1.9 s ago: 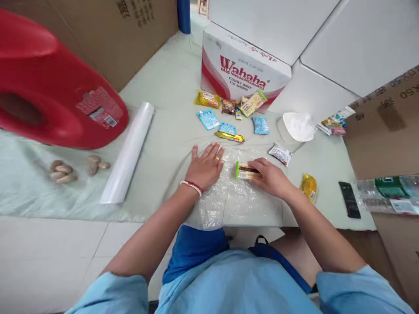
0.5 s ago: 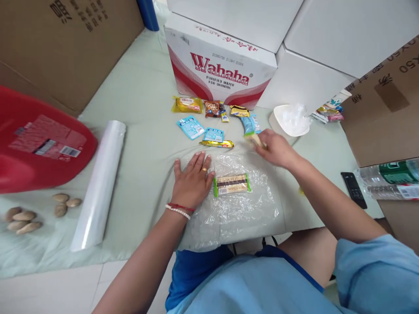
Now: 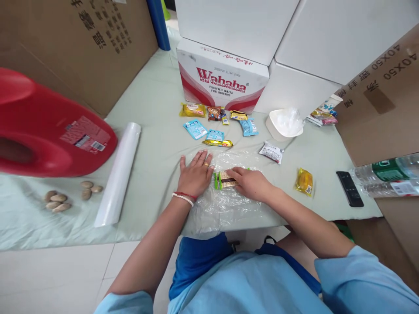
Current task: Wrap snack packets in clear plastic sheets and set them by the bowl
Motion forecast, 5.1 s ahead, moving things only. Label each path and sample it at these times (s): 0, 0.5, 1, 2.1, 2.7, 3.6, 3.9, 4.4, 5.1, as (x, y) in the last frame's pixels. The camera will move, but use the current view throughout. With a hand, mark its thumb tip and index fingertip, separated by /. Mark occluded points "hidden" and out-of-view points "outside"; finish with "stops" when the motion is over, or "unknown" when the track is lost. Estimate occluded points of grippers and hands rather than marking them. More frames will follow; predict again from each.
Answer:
green-edged cracker packet: (227, 179) (229, 180) (228, 180) (232, 180) (232, 180) (236, 178) (229, 180) (229, 182) (235, 182)
clear plastic sheet: (226, 192) (225, 194) (224, 195) (232, 190) (226, 169) (231, 172) (231, 179) (235, 180) (243, 179)
left hand: (213, 166)/(213, 154) (213, 166)/(214, 155) (212, 164)/(213, 154) (206, 196)/(206, 189) (187, 173)/(191, 163) (221, 180)/(228, 173) (209, 179)/(220, 175) (227, 166)/(221, 157) (233, 183)/(232, 183)
right hand: (237, 187)/(227, 172) (235, 187)/(226, 173) (233, 189)/(224, 172) (261, 182)/(256, 178) (250, 156)/(247, 148) (239, 167)/(231, 164) (236, 186)/(225, 183) (238, 189)/(223, 187) (231, 201)/(229, 197)

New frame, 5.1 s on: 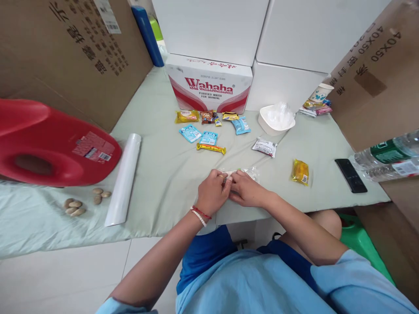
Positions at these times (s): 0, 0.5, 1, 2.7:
green-edged cracker packet: (229, 178) (231, 176) (220, 174) (251, 183)
clear plastic sheet: (237, 174) (235, 176) (222, 174) (255, 182)
left hand: (227, 179)/(227, 179) (226, 186)/(230, 175) (226, 192)/(233, 181) (246, 186)/(238, 181)
right hand: (226, 195)/(225, 193) (249, 171)/(249, 173) (230, 172)/(229, 175) (253, 193)/(247, 185)

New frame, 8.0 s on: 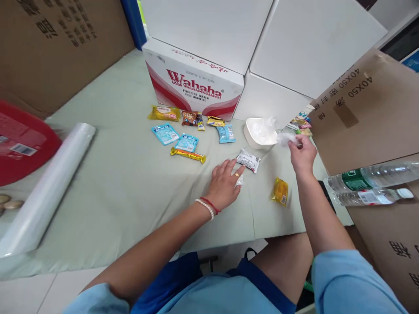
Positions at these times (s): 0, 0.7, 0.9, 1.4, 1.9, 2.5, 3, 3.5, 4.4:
clear plastic sheet: (238, 178) (221, 171) (217, 173) (216, 175) (221, 174) (221, 166) (224, 172) (220, 172) (220, 174)
crumpled clear plastic sheet: (283, 136) (268, 130) stops
left hand: (236, 185)/(242, 171) (224, 165)/(221, 170) (215, 160)/(220, 168) (213, 173)/(215, 161) (213, 173)/(211, 157) (210, 163)/(207, 160) (211, 161)/(210, 167) (211, 168)/(202, 144) (209, 155)/(210, 164)
right hand: (288, 142)/(289, 139) (261, 146)/(263, 139) (263, 145)/(262, 145) (265, 145)/(264, 141) (223, 169)/(224, 170) (237, 163)/(239, 161) (238, 163)/(236, 156) (236, 166)/(235, 164) (232, 167)/(231, 160)

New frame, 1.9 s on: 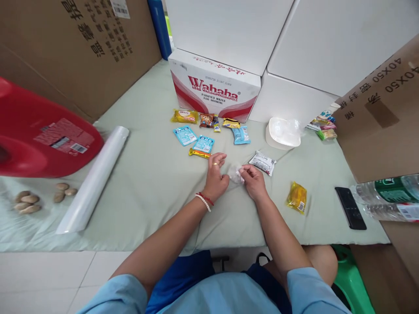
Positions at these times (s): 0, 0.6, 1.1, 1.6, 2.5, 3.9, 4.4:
left hand: (228, 174)/(227, 158) (225, 164)/(223, 160) (227, 162)/(226, 168) (226, 169)/(219, 145) (225, 156)/(226, 165) (223, 158)/(226, 164) (214, 151)/(218, 157)
right hand: (238, 170)/(239, 171) (253, 165)/(254, 163) (254, 165)/(251, 157) (251, 168)/(250, 166) (247, 169)/(246, 162) (241, 163)/(236, 158) (260, 206)/(254, 205)

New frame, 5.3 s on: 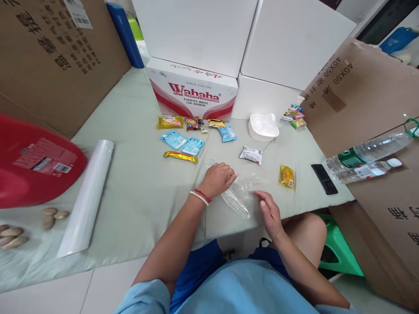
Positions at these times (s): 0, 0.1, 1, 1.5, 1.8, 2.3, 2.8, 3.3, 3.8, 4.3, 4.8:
clear plastic sheet: (238, 194) (241, 195) (230, 188) (231, 195) (230, 195) (226, 186) (231, 188) (230, 190) (220, 200) (221, 196) (226, 196)
long yellow snack bar: (181, 156) (181, 156) (181, 156) (181, 156) (181, 156) (181, 156) (181, 156) (181, 156) (177, 155) (202, 120) (222, 167)
small brown and yellow packet: (203, 126) (203, 126) (203, 126) (203, 126) (203, 126) (203, 126) (203, 126) (203, 126) (203, 126) (200, 126) (223, 173)
left hand: (237, 175)/(232, 181) (240, 175)/(234, 182) (210, 180)/(213, 177) (213, 194)/(214, 178) (214, 195)/(214, 178) (209, 188)/(202, 173) (208, 187)/(201, 173) (207, 184)/(207, 171) stops
right hand: (258, 201)/(252, 192) (251, 193)/(253, 182) (251, 181)/(249, 184) (249, 165)/(245, 162) (226, 162)/(224, 163) (231, 155)/(227, 150) (273, 198)/(275, 187) (207, 242)/(197, 229) (178, 160)/(179, 154) (201, 129)/(206, 125) (228, 176)/(228, 173)

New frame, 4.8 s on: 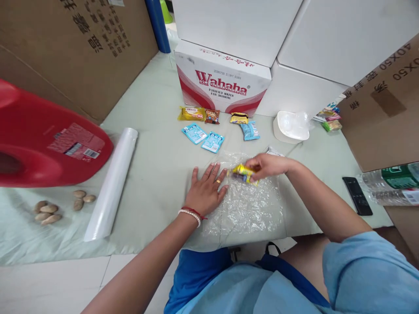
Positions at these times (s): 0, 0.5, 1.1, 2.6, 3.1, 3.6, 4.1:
long yellow snack bar: (243, 170) (240, 179) (249, 180) (246, 185) stops
small brown and yellow packet: (244, 177) (240, 187) (252, 187) (244, 192) stops
yellow cake packet: (312, 187) (312, 187) (312, 187) (309, 183) (259, 116) (240, 117) (240, 117)
left hand: (226, 186)/(226, 170) (225, 185)/(226, 170) (225, 185)/(225, 170) (225, 185)/(226, 169) (225, 184)/(225, 169) (226, 185)/(227, 169) (210, 238)/(218, 212)
right hand: (249, 182)/(249, 177) (244, 193)/(242, 179) (254, 191)/(246, 176) (307, 188)/(318, 179) (258, 125)/(263, 105) (266, 241)/(260, 212) (282, 219)/(275, 219)

